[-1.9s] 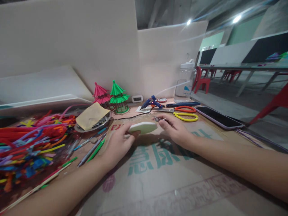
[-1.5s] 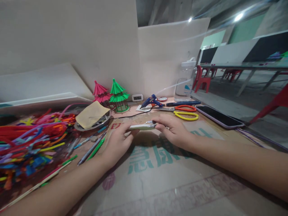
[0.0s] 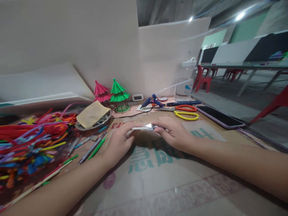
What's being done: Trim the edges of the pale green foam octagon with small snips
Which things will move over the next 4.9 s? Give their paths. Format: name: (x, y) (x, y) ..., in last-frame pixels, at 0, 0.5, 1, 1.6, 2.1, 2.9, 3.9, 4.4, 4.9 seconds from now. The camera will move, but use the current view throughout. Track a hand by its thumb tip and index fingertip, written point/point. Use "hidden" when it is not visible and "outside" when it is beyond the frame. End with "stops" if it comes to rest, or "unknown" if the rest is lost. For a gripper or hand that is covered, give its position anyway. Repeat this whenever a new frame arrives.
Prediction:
small metal snips: (154, 127) (154, 122) (161, 123) (157, 119) (157, 119) (159, 119) (157, 120) (156, 124) (155, 123)
right hand: (154, 129)/(149, 126) (157, 122)/(151, 123) (153, 125)/(152, 128) (157, 121)/(151, 115) (156, 122)/(152, 117) (157, 121)/(153, 116) (157, 121)/(152, 119) (155, 126)/(151, 124) (155, 123)/(150, 123)

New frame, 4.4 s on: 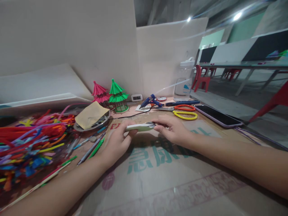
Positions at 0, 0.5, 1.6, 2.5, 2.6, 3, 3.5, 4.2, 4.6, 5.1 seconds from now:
small metal snips: (154, 124) (153, 123) (153, 126) (154, 123) (155, 119) (154, 124) (152, 129) (159, 116) (159, 122) (159, 122)
right hand: (154, 126)/(149, 124) (154, 124)/(149, 123) (152, 129)/(149, 126) (154, 124)/(149, 123) (155, 121)/(150, 119) (153, 127)/(149, 125) (151, 132)/(147, 129) (155, 119)/(151, 117) (153, 124)/(152, 127) (153, 125)/(152, 127)

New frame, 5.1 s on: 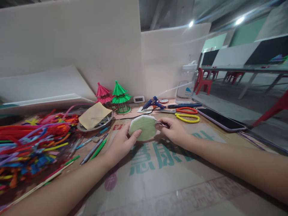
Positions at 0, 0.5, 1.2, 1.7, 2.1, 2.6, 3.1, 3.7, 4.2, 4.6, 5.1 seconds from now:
small metal snips: (162, 124) (162, 126) (157, 123) (157, 125) (158, 123) (156, 128) (155, 129) (157, 125) (156, 129) (156, 129) (162, 118)
left hand: (141, 129)/(140, 125) (138, 128)/(138, 125) (135, 130)/(140, 125) (133, 131)/(141, 125) (135, 130)/(139, 126) (134, 134)/(142, 128) (134, 134)/(141, 128) (134, 132)/(141, 127) (134, 134)/(141, 128) (134, 134)/(142, 127) (137, 128)/(139, 124)
right hand: (156, 127)/(155, 129) (155, 128)/(154, 128) (159, 125)/(154, 122) (158, 127)/(153, 125) (158, 124)/(155, 121) (156, 131)/(152, 128) (156, 130)/(152, 129) (158, 126)/(153, 123) (156, 130)/(153, 129) (157, 130)/(152, 129) (159, 120)/(156, 119)

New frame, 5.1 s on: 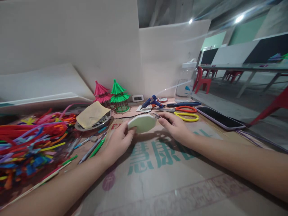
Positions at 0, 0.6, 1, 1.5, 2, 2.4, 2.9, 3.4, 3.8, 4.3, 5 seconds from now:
small metal snips: (161, 117) (157, 119) (156, 120) (158, 119) (159, 116) (161, 123) (157, 122) stops
right hand: (158, 119)/(155, 118) (158, 121)/(152, 117) (157, 122)/(153, 118) (157, 121)/(152, 117) (158, 120)/(154, 118) (155, 126)/(153, 126) (156, 124)/(151, 120) stops

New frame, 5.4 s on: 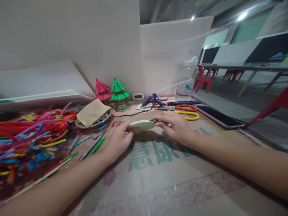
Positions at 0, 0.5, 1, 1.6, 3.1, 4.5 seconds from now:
small metal snips: (157, 121) (156, 121) (156, 121) (155, 122) (159, 116) (155, 124)

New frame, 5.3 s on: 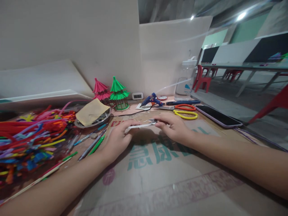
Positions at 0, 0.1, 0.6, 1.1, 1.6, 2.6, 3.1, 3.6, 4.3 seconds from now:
small metal snips: (154, 122) (155, 121) (153, 125) (153, 125) (152, 127) (152, 130) (160, 121) (160, 118) (155, 120)
left hand: (135, 129)/(140, 125) (135, 129)/(139, 125) (133, 131)/(140, 126) (134, 131)/(141, 126) (134, 131)/(142, 127) (136, 134)/(144, 130) (138, 128)/(139, 121) (138, 127)/(139, 122) (135, 130)/(139, 125)
right hand: (155, 123)/(151, 121) (155, 123)/(151, 120) (153, 127)/(149, 125) (154, 126)/(149, 123) (152, 128)/(147, 126) (152, 131)/(146, 130) (153, 123)/(153, 123) (155, 120)/(154, 120) (155, 122)/(152, 120)

